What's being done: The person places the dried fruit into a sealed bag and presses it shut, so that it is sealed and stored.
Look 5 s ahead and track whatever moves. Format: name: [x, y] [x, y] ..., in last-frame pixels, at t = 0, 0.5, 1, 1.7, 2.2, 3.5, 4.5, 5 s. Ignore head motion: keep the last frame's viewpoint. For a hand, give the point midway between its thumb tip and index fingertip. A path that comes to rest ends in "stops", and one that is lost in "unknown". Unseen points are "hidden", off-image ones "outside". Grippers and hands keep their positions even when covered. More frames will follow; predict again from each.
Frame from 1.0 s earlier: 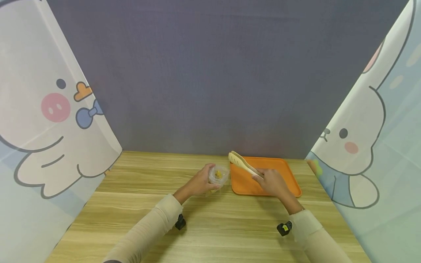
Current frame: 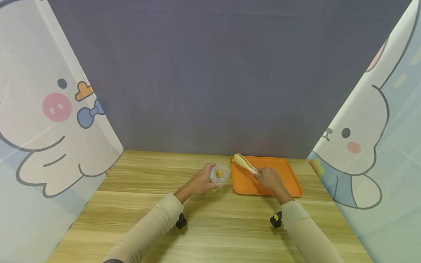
cream tongs: [254, 170] [251, 170] [251, 170] [250, 171] [251, 171] [255, 174] [257, 177] [253, 180]
right hand: [256, 175] [252, 175] [251, 176] [251, 177] [252, 178] [256, 179] [259, 181] [256, 185]

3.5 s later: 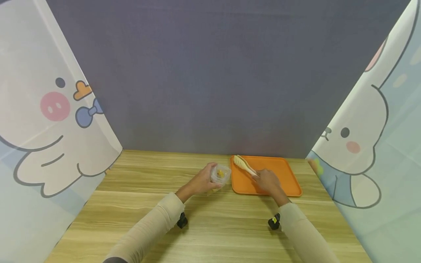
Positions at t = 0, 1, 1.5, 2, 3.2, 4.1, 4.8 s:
cream tongs: [254, 173] [256, 177] [252, 180] [249, 182] [256, 178] [278, 176] [299, 178]
right hand: [255, 178] [258, 181] [255, 185] [253, 188] [258, 183] [282, 181] [305, 183]

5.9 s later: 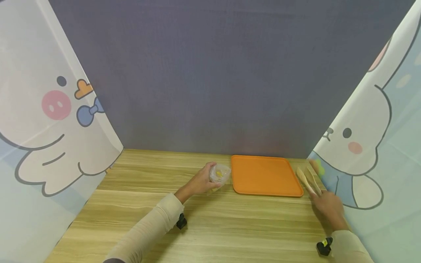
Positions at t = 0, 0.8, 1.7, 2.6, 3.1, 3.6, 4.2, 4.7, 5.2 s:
cream tongs: [316, 189] [315, 190] hidden [322, 201] stops

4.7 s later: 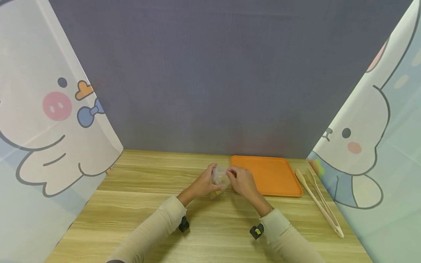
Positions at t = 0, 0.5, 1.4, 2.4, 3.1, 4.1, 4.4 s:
clear zip bag with dried fruit: [221, 179] [225, 180] [229, 182] [227, 177] [241, 178] [233, 180] [230, 178]
left hand: [220, 178] [218, 177] [214, 186] [207, 192] [212, 183] [222, 171] [220, 170]
right hand: [226, 176] [231, 172] [237, 170] [248, 161] [245, 160] stops

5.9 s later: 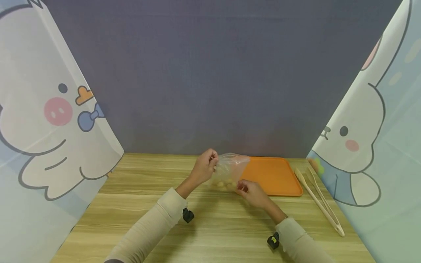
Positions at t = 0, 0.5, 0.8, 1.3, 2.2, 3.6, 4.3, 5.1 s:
clear zip bag with dried fruit: [228, 172] [228, 172] [228, 173] [230, 178] [224, 177] [231, 178] [223, 179] [225, 181]
left hand: [217, 161] [213, 159] [211, 159] [213, 163] [216, 163] [217, 168] [215, 167] [218, 170]
right hand: [237, 193] [238, 195] [243, 198] [246, 204] [243, 176] [246, 166] [239, 171] [239, 171]

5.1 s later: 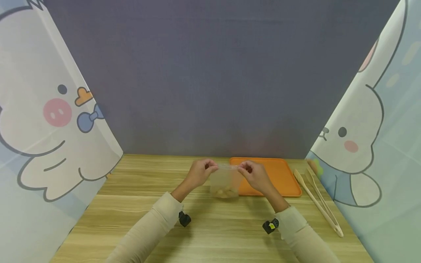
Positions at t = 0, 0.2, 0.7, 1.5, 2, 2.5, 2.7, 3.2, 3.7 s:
left hand: [217, 171] [217, 170] [222, 174] [226, 175] [227, 175] [218, 173] stops
right hand: [238, 171] [236, 172] [236, 173] [231, 175] [229, 175] [233, 174] [233, 173] [222, 172] [224, 173]

